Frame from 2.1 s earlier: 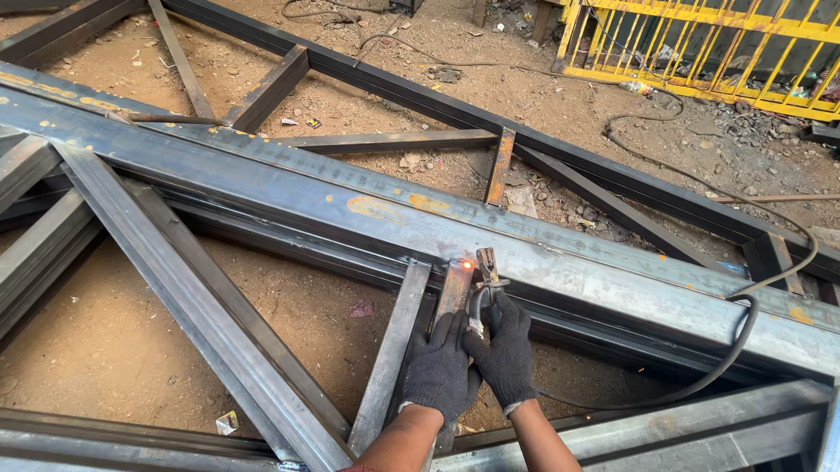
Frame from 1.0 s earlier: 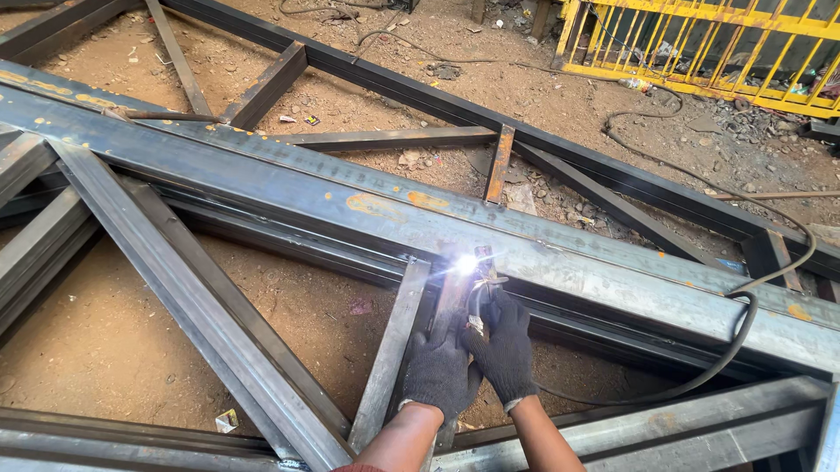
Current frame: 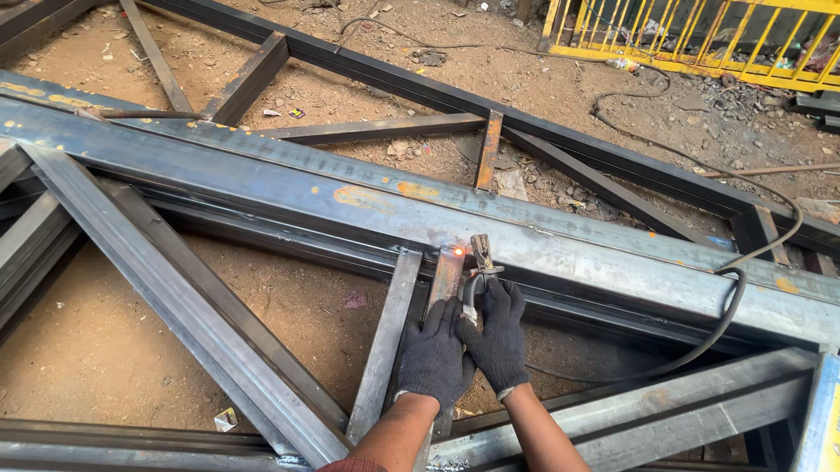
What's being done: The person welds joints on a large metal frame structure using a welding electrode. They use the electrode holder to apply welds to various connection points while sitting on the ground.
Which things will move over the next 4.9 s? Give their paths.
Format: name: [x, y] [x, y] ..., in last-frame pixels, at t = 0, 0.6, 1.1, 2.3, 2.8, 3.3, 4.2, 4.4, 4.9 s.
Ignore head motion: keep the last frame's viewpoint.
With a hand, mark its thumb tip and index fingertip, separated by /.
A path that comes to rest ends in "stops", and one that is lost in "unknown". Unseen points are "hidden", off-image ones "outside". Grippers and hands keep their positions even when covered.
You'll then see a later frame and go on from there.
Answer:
right hand: [457, 319]/[495, 278] [457, 316]/[491, 275] [459, 316]/[495, 278] [459, 318]/[497, 279] [455, 315]/[473, 275] [460, 316]/[497, 277] [457, 315]/[492, 276] [462, 317]/[493, 280] [457, 310]/[495, 267]

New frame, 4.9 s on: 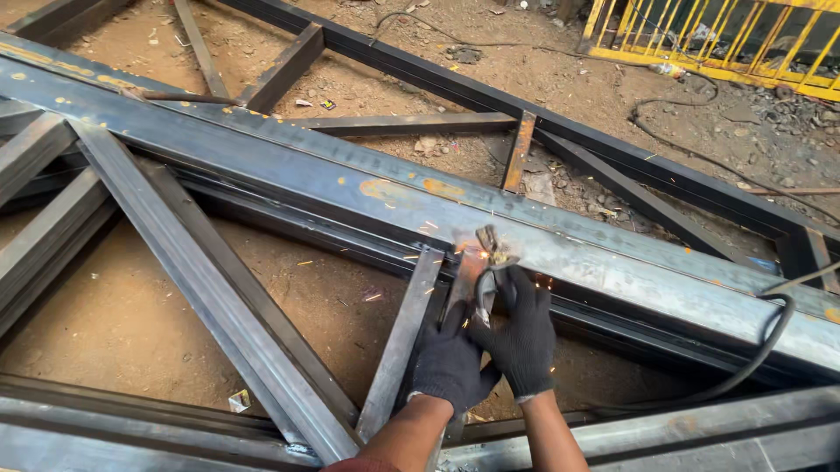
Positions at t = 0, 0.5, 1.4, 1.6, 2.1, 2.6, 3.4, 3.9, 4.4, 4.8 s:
black electrode holder with cable: [499, 270] [505, 279] [502, 291] [504, 290] [504, 281] [502, 281] [502, 280] [501, 282] [506, 280] [554, 282]
left hand: [494, 373]/[487, 323] [493, 372]/[481, 319] [495, 365]/[478, 306] [494, 366]/[474, 308] [494, 368]/[480, 313] [495, 368]/[480, 317] [495, 369]/[483, 313] [496, 369]/[488, 319] [489, 369]/[483, 314] [494, 362]/[485, 312]
right hand: [476, 314]/[519, 272] [471, 315]/[523, 279] [468, 317]/[510, 278] [470, 314]/[518, 277] [468, 314]/[516, 274] [467, 313]/[516, 280] [472, 312]/[520, 283] [474, 312]/[521, 279] [475, 310]/[522, 281] [517, 296]/[567, 277]

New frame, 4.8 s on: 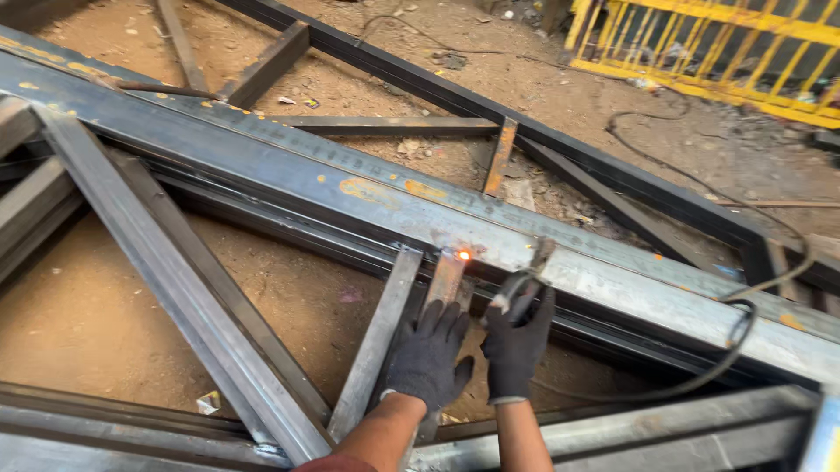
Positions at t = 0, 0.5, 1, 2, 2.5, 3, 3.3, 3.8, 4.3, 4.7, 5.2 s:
black electrode holder with cable: [528, 283] outside [492, 369] [386, 380] [412, 404] stops
blue and yellow electrode box: hidden outside outside outside outside outside outside outside outside [328, 450] [327, 429]
left hand: [469, 362]/[462, 313] [473, 336]/[473, 303] outside outside outside outside outside/[470, 392] [383, 463]/[419, 387] [391, 401]/[389, 389] [339, 383]/[342, 360] [288, 390]/[323, 386]
right hand: [493, 297]/[542, 279] [729, 432]/[733, 425] [477, 381]/[519, 325] [384, 395]/[420, 330] [694, 434]/outside outside [640, 448]/[761, 432] [621, 423]/[583, 377] [529, 421]/[499, 407] outside/[454, 444] [486, 467]/[489, 447]

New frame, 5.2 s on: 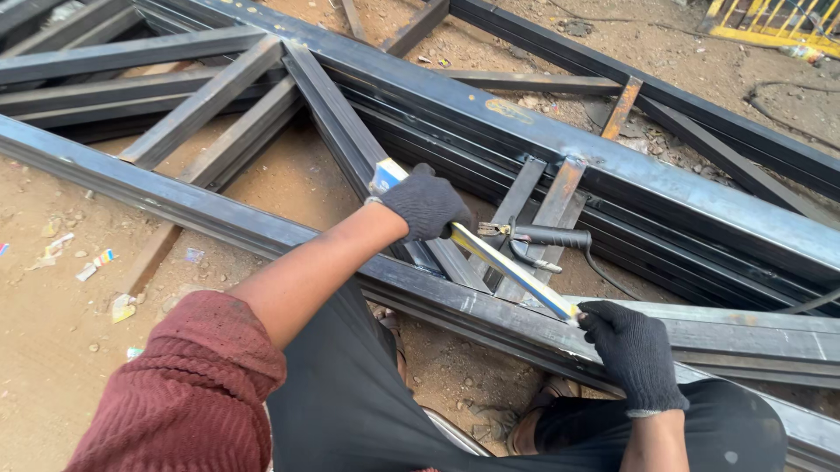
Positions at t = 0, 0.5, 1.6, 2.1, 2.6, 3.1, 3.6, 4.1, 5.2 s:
black electrode holder with cable: [535, 236] [535, 236] [535, 236] [529, 241] [676, 350] [605, 425] [605, 444] [617, 420] [599, 454]
blue and yellow electrode box: [475, 244] [408, 187] [386, 204] stops
long welding electrode rod: hidden [767, 287] [420, 208] [362, 186] [380, 195] [428, 285] [453, 294] [486, 283] [555, 299]
left hand: [444, 227]/[465, 233] [392, 166]/[405, 172] [458, 219]/[467, 223] [408, 185]/[411, 186] [442, 199]/[448, 196] [497, 301]/[507, 289] [531, 325]/[539, 308] [531, 344]/[535, 312] [548, 455]/[580, 411]
right hand: [583, 313]/[585, 306] [747, 345]/[753, 343] [556, 287]/[568, 255] [549, 296]/[541, 246] [745, 409]/[682, 355] [579, 448]/[599, 385] outside/[566, 393] [575, 444]/[586, 401] [573, 439]/[638, 409]

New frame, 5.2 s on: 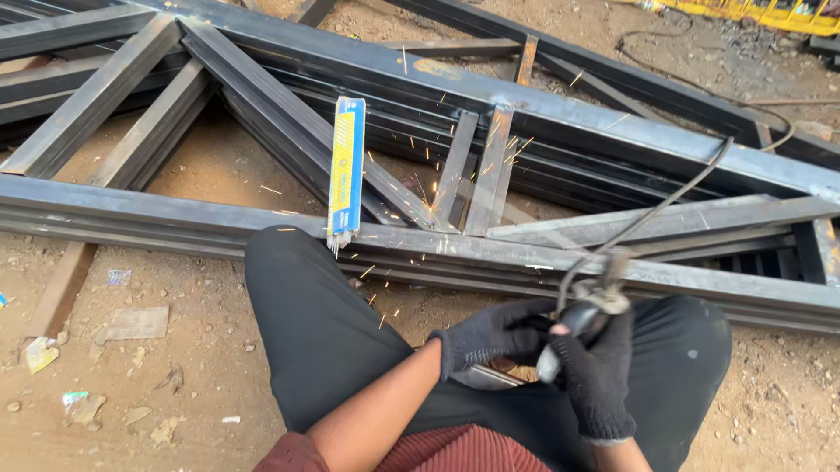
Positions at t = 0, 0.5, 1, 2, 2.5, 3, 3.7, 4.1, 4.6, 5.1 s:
black electrode holder with cable: [583, 317] [662, 193] [694, 295] [710, 296] [695, 286] [555, 332] [543, 346] [547, 349] [563, 341] [575, 333]
long welding electrode rod: [518, 218] [634, 104] [636, 143] [682, 191] [624, 192] [516, 242] [482, 268] [485, 275] [495, 274] [503, 268]
metal-framed stool: [486, 380] [483, 409] [461, 461] [475, 456] [461, 404] stops
left hand: [538, 344]/[553, 308] [485, 429]/[469, 401] [456, 462]/[455, 469] [481, 457]/[451, 452] [499, 379]/[494, 364] [524, 385]/[549, 319] [533, 387]/[547, 358] [535, 391]/[546, 349] [542, 385]/[552, 342] [556, 397]/[568, 332]
right hand: [556, 324]/[598, 289] [640, 202]/[667, 173] [732, 303]/[706, 295] [719, 314]/[690, 295] [685, 273]/[683, 259] [515, 359]/[569, 300] [523, 366]/[571, 309] [533, 363]/[579, 308] [544, 363]/[588, 310] [555, 365]/[595, 305]

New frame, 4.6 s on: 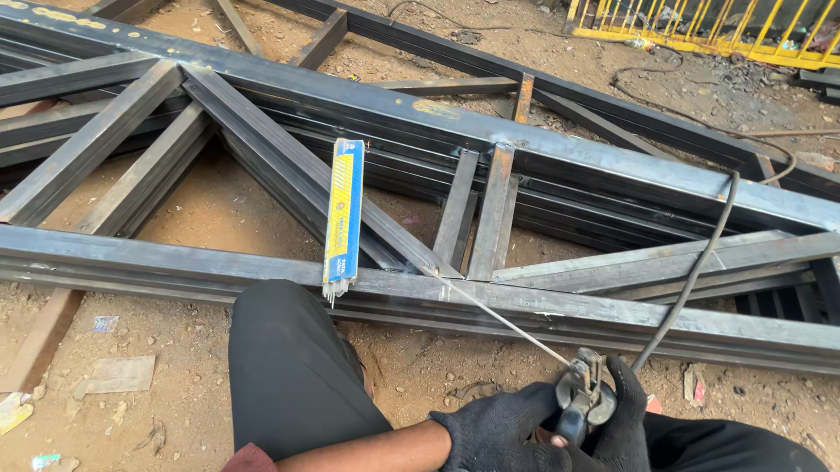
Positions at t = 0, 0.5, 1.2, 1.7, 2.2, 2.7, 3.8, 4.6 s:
black electrode holder with cable: [581, 400] [594, 391] [590, 386] [585, 382] [585, 382] [588, 384] [583, 382] [581, 383]
left hand: [561, 456]/[568, 400] [578, 469]/[586, 388] [568, 458]/[573, 400] [565, 454]/[569, 399] [566, 457]/[568, 404] [569, 457]/[573, 402] [565, 454]/[564, 404] [563, 457]/[565, 404]
right hand: [561, 423]/[605, 360] [573, 425]/[612, 355] [565, 414]/[607, 348] [559, 408]/[601, 346] [562, 410]/[601, 348] [560, 410]/[606, 347] [558, 408]/[601, 346] [554, 407]/[600, 345]

